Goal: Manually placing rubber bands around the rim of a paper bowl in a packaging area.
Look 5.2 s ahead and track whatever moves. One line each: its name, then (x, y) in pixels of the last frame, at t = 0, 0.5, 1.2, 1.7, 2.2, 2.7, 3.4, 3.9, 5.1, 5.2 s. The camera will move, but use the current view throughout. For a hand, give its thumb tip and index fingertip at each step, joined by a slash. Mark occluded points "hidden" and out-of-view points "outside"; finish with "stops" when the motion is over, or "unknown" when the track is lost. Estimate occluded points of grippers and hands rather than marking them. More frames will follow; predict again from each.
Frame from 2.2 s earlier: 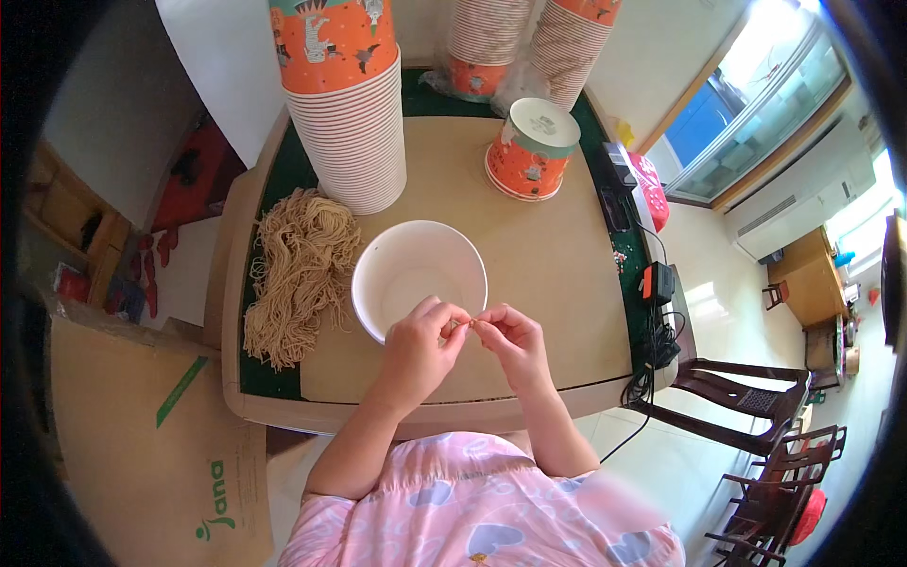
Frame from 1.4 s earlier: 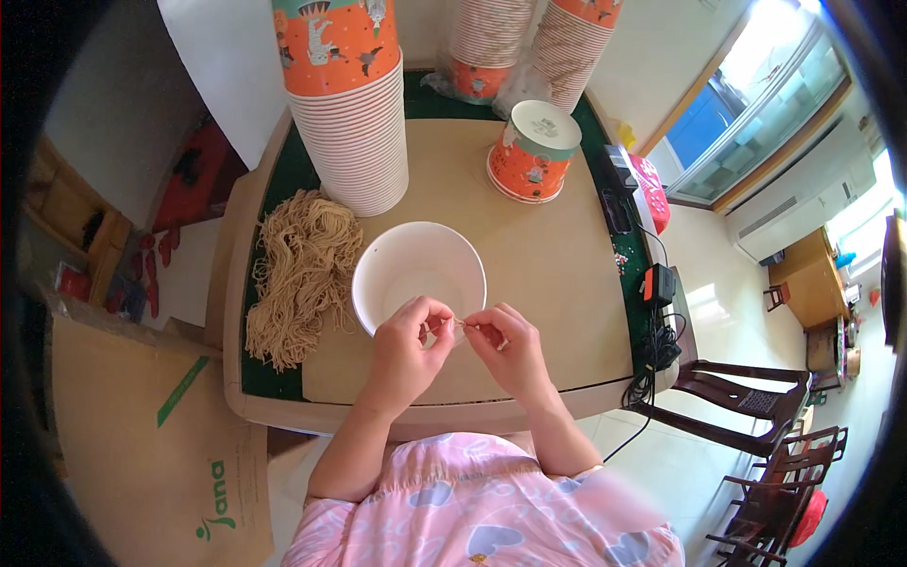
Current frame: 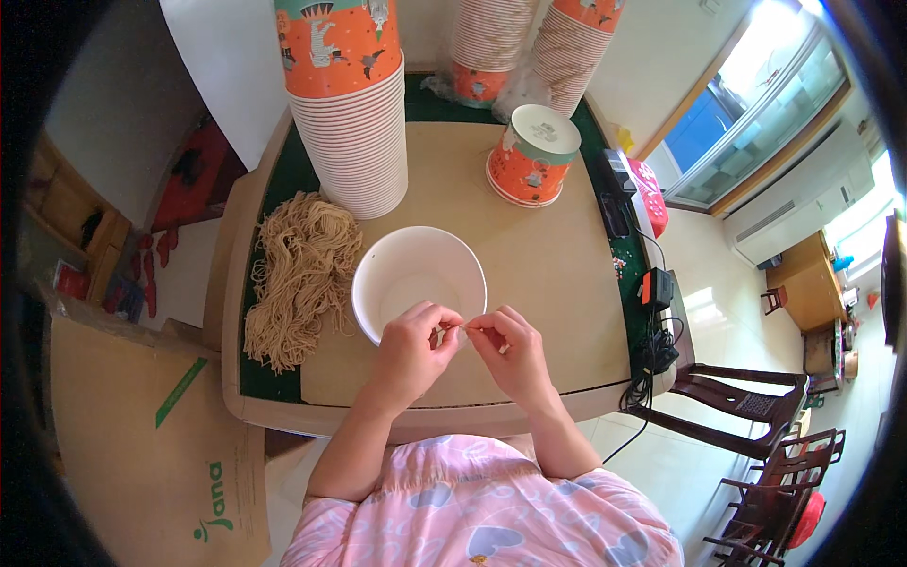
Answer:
orange printed paper bowl: (419, 286) (419, 286) (419, 286) (419, 286) (418, 286) (477, 293) (484, 290) stops
piece of beige string: (462, 327) (461, 329) (457, 329) (472, 323) (472, 321) (447, 269) (440, 338) (449, 291) (443, 305) (442, 307)
left hand: (454, 331)/(456, 321) (455, 330)/(456, 312) (449, 315)/(444, 320) (463, 328)/(460, 328) (447, 334)/(456, 326) (401, 302)/(417, 295) (392, 497)/(418, 495) outside (436, 355)/(428, 339) (439, 354)/(431, 339)
right hand: (472, 331)/(474, 327) (469, 332)/(472, 327) (472, 329)/(474, 327) (481, 322)/(485, 316) (486, 321)/(487, 315) (503, 235)/(498, 232) outside outside/(426, 559) (407, 508)/(392, 501) (424, 486)/(410, 479)

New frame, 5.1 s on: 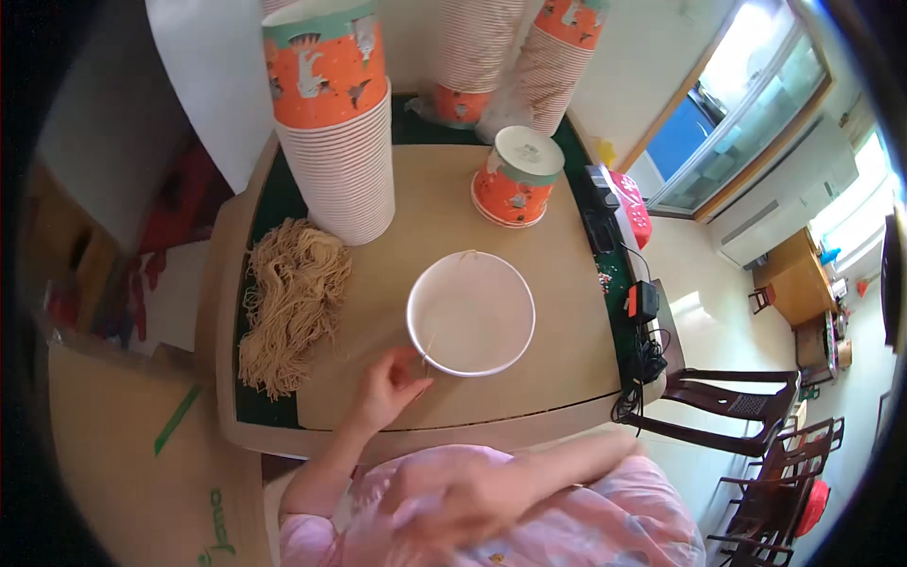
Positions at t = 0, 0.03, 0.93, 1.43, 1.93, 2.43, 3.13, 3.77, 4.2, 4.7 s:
orange printed paper bowl: (471, 313) (471, 313) (471, 313) (432, 290) (440, 294) (440, 294) (440, 294) (440, 294) (436, 291) (443, 294)
piece of beige string: (432, 329) (432, 332) (467, 361) (486, 346) (460, 362) (447, 349) (439, 362) (432, 359) (461, 347) (439, 336)
left hand: (427, 378)/(419, 362) (431, 376)/(422, 362) (462, 383)/(471, 365) (452, 350)/(449, 346) (459, 413)/(466, 396) (439, 414)/(441, 404) (430, 408)/(428, 405) (438, 390)/(444, 380) (450, 337)/(460, 330) (467, 394)/(478, 370)
right hand: (410, 529)/(395, 523) (425, 507)/(410, 501) (520, 386)/(516, 374) (561, 358)/(575, 330) (495, 415)/(501, 383) (447, 427)/(449, 392) (436, 411)/(437, 407) (450, 391)/(452, 391) (466, 354)/(464, 355) (471, 388)/(464, 388)

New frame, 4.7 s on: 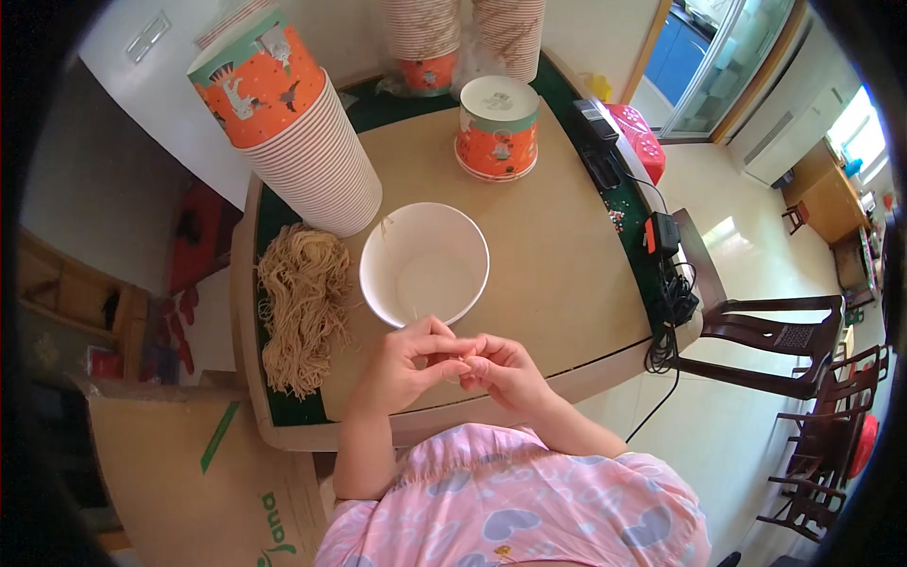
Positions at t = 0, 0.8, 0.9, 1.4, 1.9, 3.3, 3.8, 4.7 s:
piece of beige string: (415, 312) (413, 313) (413, 314) (449, 328) (448, 341) (457, 306) (465, 304) (471, 287)
left hand: (464, 366)/(472, 339) (460, 341)/(449, 348) (461, 341)/(449, 349) (446, 314)/(457, 305) (456, 318)/(463, 310) (454, 309)/(452, 298) (465, 308)/(460, 308) (466, 308)/(459, 306)
right hand: (470, 359)/(464, 360) (463, 351)/(465, 350) (464, 350)/(465, 349) (469, 322)/(466, 324) (472, 319)/(468, 323) (470, 302)/(470, 295) (475, 294)/(470, 273) (483, 276)/(482, 267)

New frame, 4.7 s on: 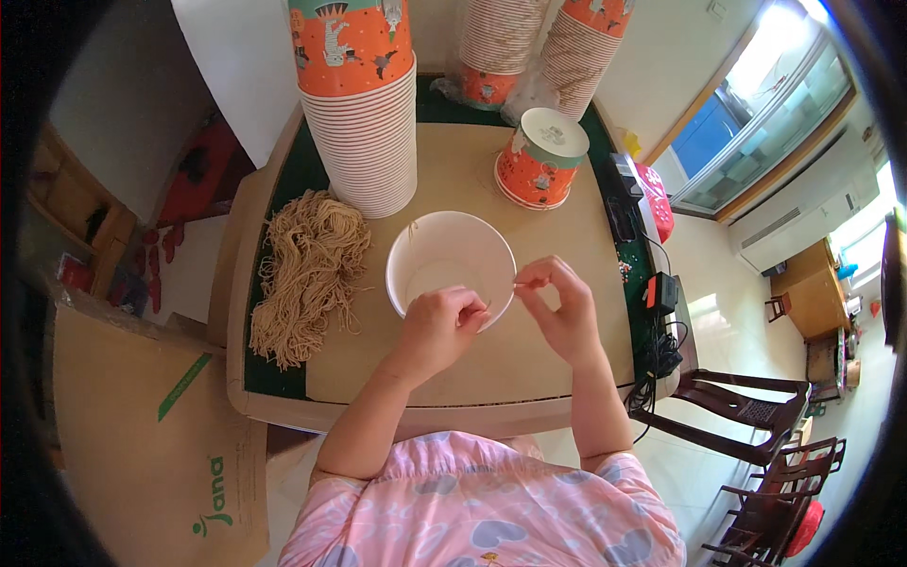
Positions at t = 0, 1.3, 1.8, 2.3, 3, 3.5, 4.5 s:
orange printed paper bowl: (451, 271) (452, 278) (446, 286) (452, 291) (453, 289) (446, 291) (445, 291)
piece of beige string: (499, 298) (467, 325) (482, 324) (489, 329) (489, 317) (490, 323) (485, 326)
left hand: (487, 316)/(479, 313) (433, 345)/(435, 336) (479, 339)/(477, 322) (487, 335)/(479, 325) (485, 339)/(488, 334) (483, 329)/(479, 331) (480, 331)/(478, 325)
right hand: (515, 290)/(517, 281) (493, 309)/(499, 305) (491, 320)/(496, 317) (497, 324)/(500, 322) (494, 321)/(496, 318) (495, 327)/(493, 326) (492, 332)/(493, 323)

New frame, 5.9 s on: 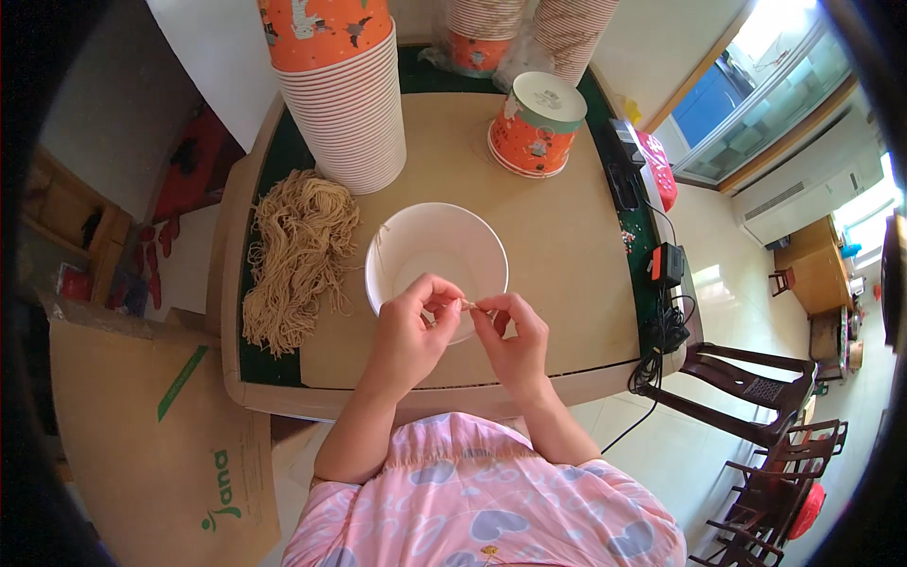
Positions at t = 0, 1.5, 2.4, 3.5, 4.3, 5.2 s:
orange printed paper bowl: (437, 268) (432, 274) (432, 276) (434, 279) (427, 276) (459, 205)
piece of beige string: (471, 306) (469, 308) (472, 311) (501, 298) (437, 219) hidden
left hand: (462, 306)/(459, 298) (459, 312)/(461, 302) (458, 297)/(456, 303) (485, 280)/(487, 297) (382, 220)/(383, 218) (418, 238)/(411, 220)
right hand: (474, 313)/(480, 307) (474, 314)/(480, 309) (479, 314)/(481, 312) (505, 314)/(509, 308) (493, 226)/(493, 232) (571, 157)/(568, 153)

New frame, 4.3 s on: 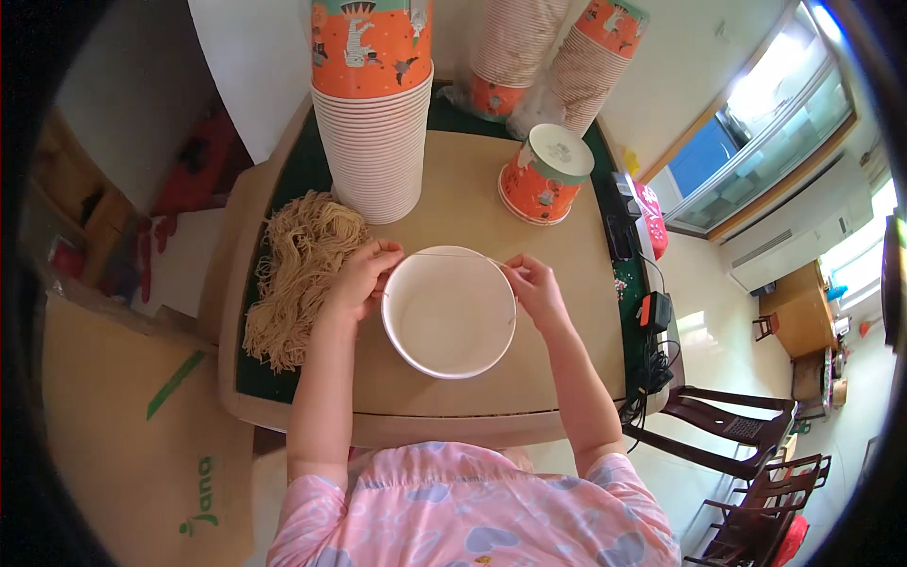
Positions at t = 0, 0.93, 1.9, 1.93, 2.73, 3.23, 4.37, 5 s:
orange printed paper bowl: (449, 310) (523, 269) (539, 167) stops
orange printed paper bowl: (371, 41) (371, 41) (371, 41) (371, 41) (374, 49) (375, 43) (402, 155) (451, 293)
left hand: (399, 251)/(400, 249) (440, 274)/(436, 256) (382, 243)/(380, 230) (371, 226)/(370, 214) (310, 90)/(311, 93) (314, 86)/(310, 100) (291, 121)/(293, 107) (344, 323)/(338, 322)
right hand: (501, 268)/(500, 273) (581, 211)/(579, 207) (544, 178)/(540, 163) (543, 171)/(538, 155) (440, 74)/(439, 85) (439, 72)/(440, 83) (529, 93)/(501, 69) (523, 345)/(509, 339)

